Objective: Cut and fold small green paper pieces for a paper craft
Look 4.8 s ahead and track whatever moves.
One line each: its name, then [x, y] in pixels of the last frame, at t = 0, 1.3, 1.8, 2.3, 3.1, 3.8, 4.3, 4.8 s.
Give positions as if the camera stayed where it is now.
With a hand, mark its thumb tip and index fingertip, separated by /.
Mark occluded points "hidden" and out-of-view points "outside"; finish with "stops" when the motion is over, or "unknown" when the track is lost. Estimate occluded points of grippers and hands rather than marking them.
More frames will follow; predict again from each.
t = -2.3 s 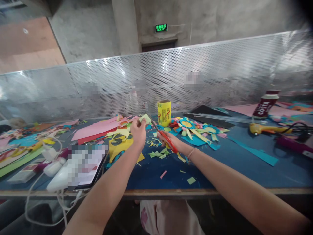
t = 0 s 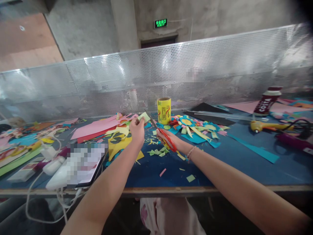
small light green paper piece: [144, 117] [144, 117] [144, 117] [146, 119] [148, 119] [149, 120] [150, 120] [155, 123]
red-handled scissors: [160, 132] [160, 132] [160, 132] [161, 132] [161, 131] [162, 130] [168, 125] [176, 137]
left hand: [144, 117]/[140, 124] [144, 117]/[141, 123] [143, 116]/[140, 124] [146, 117]/[143, 124] [148, 117]/[146, 123] [150, 118]/[149, 123] [150, 118]/[148, 122] [155, 126]/[155, 122]
right hand: [155, 130]/[159, 136] [154, 130]/[159, 137] [152, 131]/[160, 139] [156, 128]/[160, 137] [156, 128]/[161, 137] [156, 127]/[162, 136] [160, 124]/[167, 131] [168, 127]/[168, 125]

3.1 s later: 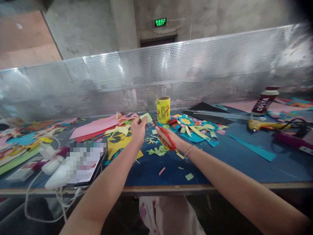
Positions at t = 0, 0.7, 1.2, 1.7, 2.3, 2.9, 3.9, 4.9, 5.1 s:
small light green paper piece: [147, 118] [149, 119] [149, 119] [154, 122] [159, 128] [159, 126] stops
red-handled scissors: [160, 130] [161, 129] [167, 124] [175, 136] [175, 138] [175, 138] hidden hidden hidden
left hand: [147, 116]/[145, 122] [149, 117]/[148, 122] [149, 117]/[147, 121] [154, 125]/[154, 122] [161, 131]/[159, 126] [160, 127]/[161, 124] [159, 123]/[159, 124] [155, 121]/[157, 124] [157, 121]/[159, 124]
right hand: [155, 127]/[160, 136] [155, 126]/[161, 135] [159, 123]/[166, 130] [167, 126]/[167, 124] [162, 126]/[160, 125] [161, 125]/[162, 125] [160, 126]/[157, 122] stops

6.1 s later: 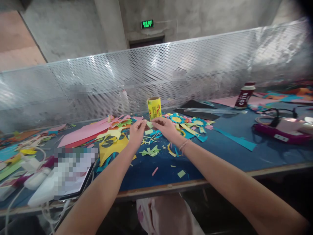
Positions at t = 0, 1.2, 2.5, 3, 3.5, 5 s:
left hand: [146, 122]/[149, 122] [150, 123]/[147, 122] [150, 123]/[148, 124] [151, 123]/[149, 125] [153, 125]/[151, 126] [148, 123]/[148, 126]
right hand: [151, 123]/[150, 124] [153, 124]/[149, 123] [155, 122]/[150, 122] [154, 122]/[155, 126] [152, 123]/[157, 130] [152, 128]/[148, 126]

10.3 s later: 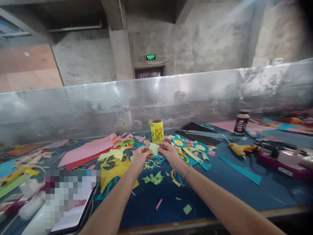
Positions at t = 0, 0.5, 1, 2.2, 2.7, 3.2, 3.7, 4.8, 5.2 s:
right hand: [156, 149]/[157, 147] [157, 149]/[158, 149] [157, 151]/[158, 146] [156, 151]/[156, 148] [156, 150]/[156, 147] [158, 150]/[158, 144] [158, 149]/[158, 148] [157, 152]/[155, 153] [164, 145]/[163, 148]

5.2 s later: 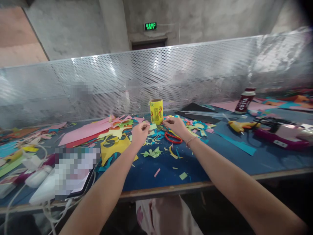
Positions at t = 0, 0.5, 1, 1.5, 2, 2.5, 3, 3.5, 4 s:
right hand: [164, 123]/[163, 125] [155, 128]/[156, 132] [156, 126]/[156, 127] [154, 130]/[150, 128] [154, 130]/[152, 130] [157, 128]/[154, 128] [158, 127]/[154, 124] stops

